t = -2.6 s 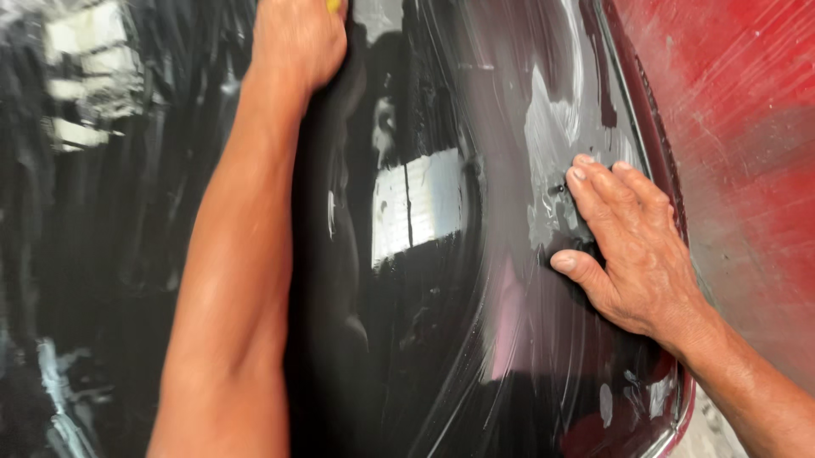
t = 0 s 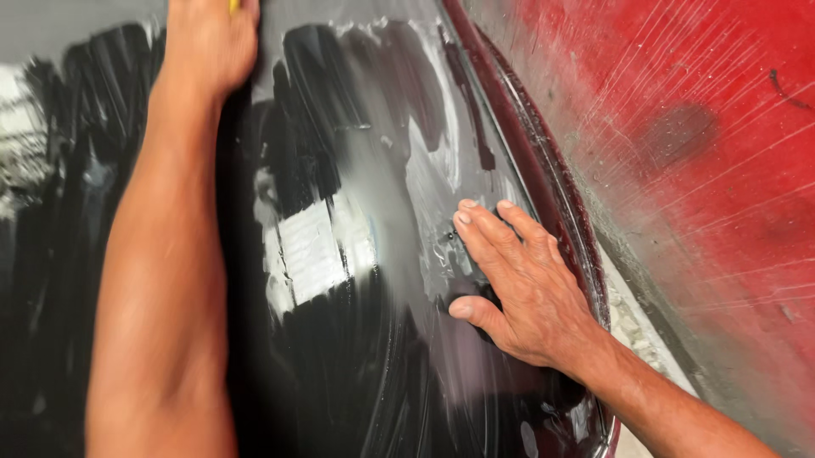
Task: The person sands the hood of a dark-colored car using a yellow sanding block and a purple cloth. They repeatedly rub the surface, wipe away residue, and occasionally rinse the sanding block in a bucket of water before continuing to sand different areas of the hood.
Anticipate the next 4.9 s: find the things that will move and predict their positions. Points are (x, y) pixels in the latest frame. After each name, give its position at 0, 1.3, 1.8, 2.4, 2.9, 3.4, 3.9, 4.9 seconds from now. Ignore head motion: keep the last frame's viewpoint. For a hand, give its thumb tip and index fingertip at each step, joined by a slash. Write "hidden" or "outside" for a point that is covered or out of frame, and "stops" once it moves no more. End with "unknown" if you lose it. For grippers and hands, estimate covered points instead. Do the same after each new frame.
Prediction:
yellow sanding block with gray sandpaper: (234, 5) outside outside outside outside outside outside outside
left hand: (245, 9)/outside outside outside outside outside outside outside outside

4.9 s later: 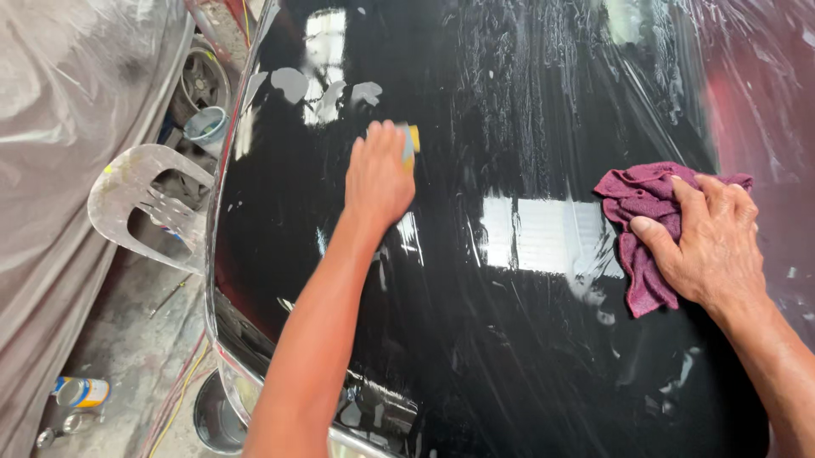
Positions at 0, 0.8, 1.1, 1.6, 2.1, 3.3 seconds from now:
yellow sanding block with gray sandpaper: (406, 145) (360, 136) (372, 229) (345, 115) (278, 206) (294, 91)
purple cloth: (660, 223) (665, 223) (645, 214) (599, 217) stops
left hand: (409, 169)/(403, 142) (368, 152)/(354, 121) (367, 255)/(358, 209) (355, 137)/(337, 107) (285, 225)/(266, 190) (293, 106)/(288, 96)
right hand: (638, 229)/(677, 184) (660, 222)/(691, 179) (645, 213)/(684, 192) (605, 222)/(642, 191) (603, 222)/(638, 188) (611, 226)/(642, 187)

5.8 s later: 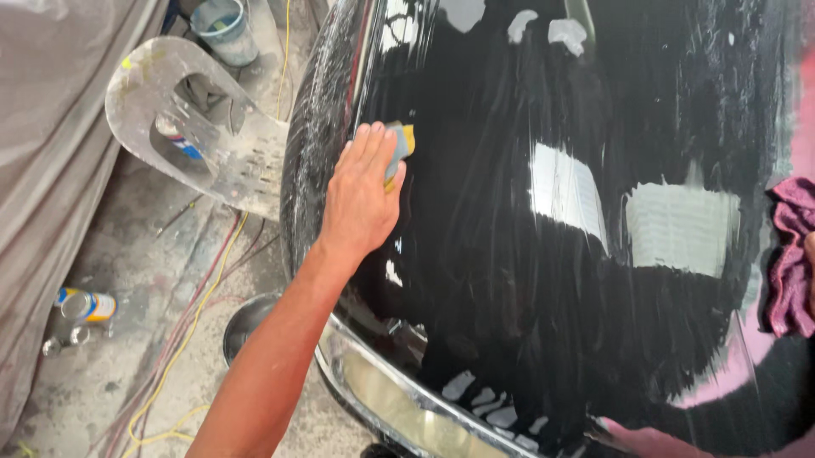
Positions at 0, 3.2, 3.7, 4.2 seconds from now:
yellow sanding block with gray sandpaper: (397, 149) (626, 455) outside (535, 378)
purple cloth: (793, 254) (742, 206) (731, 211) (723, 200)
left hand: (394, 184)/(384, 148) outside/(586, 439) outside/(606, 446) (567, 394)/(517, 387)
right hand: (785, 311)/(807, 292) (774, 195)/(777, 164) (756, 190)/(737, 174) (749, 185)/(719, 170)

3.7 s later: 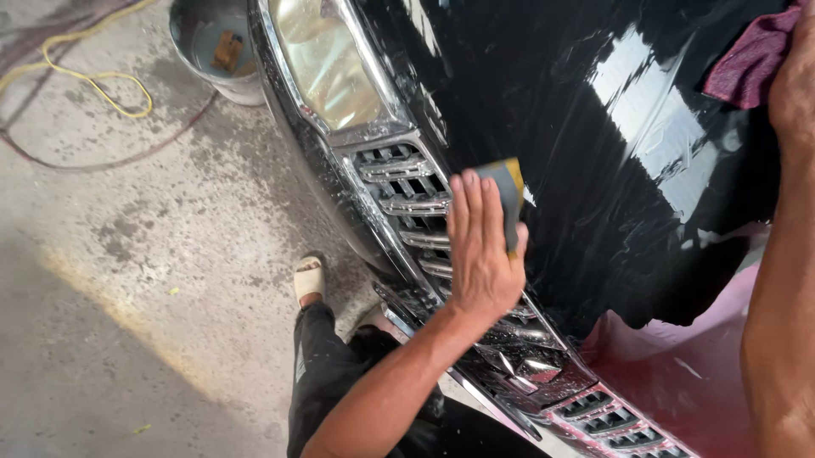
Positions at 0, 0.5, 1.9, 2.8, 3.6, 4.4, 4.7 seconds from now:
yellow sanding block with gray sandpaper: (503, 198) (460, 83) (418, 29) outside outside (465, 58) outside
purple cloth: (756, 59) (758, 48) (767, 51) (812, 27) (804, 48) (795, 45) (806, 52)
left hand: (520, 213)/(480, 165) (478, 121)/(438, 85) (423, 47)/(389, 9) outside outside (451, 80)/(459, 24) outside
right hand: (810, 14)/(796, 21) (804, 15)/(781, 15) outside/(780, 15) outside (800, 45)/outside (773, 36)/outside (784, 50)/outside

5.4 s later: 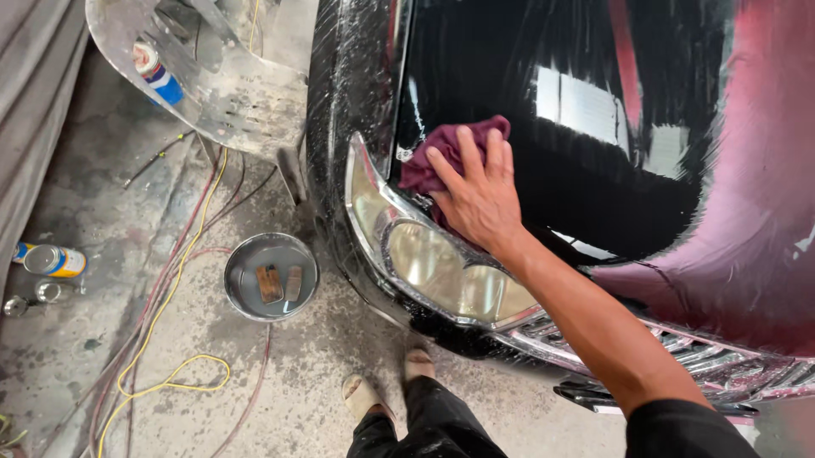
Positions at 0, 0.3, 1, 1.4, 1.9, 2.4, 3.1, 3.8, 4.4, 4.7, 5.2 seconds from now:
yellow sanding block with gray sandpaper: hidden hidden (246, 362) (253, 326) (298, 336) (315, 353) (325, 352) (330, 361) (325, 360) (323, 360) (329, 355)
purple cloth: (448, 158) (383, 152) (304, 306) (261, 332) (304, 337) (294, 373) (310, 369) (314, 376) (308, 375) (306, 374) (313, 372)
bunch of gray and yellow sandpaper pieces: hidden hidden hidden hidden hidden hidden (324, 310) (305, 316) (329, 327) (345, 338) (327, 335)
left hand: (271, 390)/(276, 413) (275, 367)/(280, 384) (235, 352)/(251, 353) (242, 332)/(264, 328) (296, 331)/(299, 340) (314, 353)/(311, 360) (322, 352)/(323, 359) (326, 360)/(326, 369) (320, 361)/(321, 367) (319, 360)/(320, 367) (326, 356)/(325, 364)
right hand: (436, 192)/(431, 150) (380, 192)/(366, 156) (297, 299)/(307, 304) (263, 328)/(266, 320) (299, 286)/(300, 278) (306, 314)/(316, 310) (313, 310)/(315, 310) (294, 341)/(290, 320) (325, 290)/(325, 283) (342, 310)/(345, 306) (314, 298)/(321, 315)

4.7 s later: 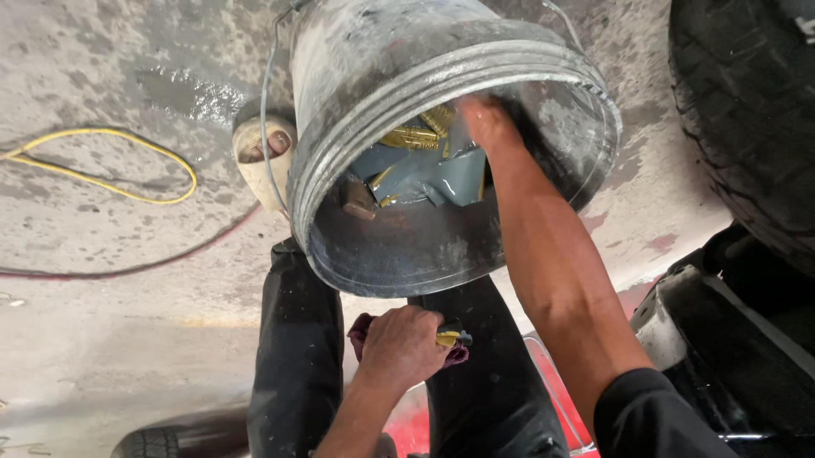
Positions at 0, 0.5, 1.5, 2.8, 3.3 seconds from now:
bunch of gray and yellow sandpaper pieces: (424, 159) (421, 187) (399, 207) (412, 194) (400, 177)
right hand: (451, 112)/(455, 96) (444, 107)/(424, 129) (401, 70)/(401, 65) (450, 218)/(439, 193) (421, 57)/(406, 43)

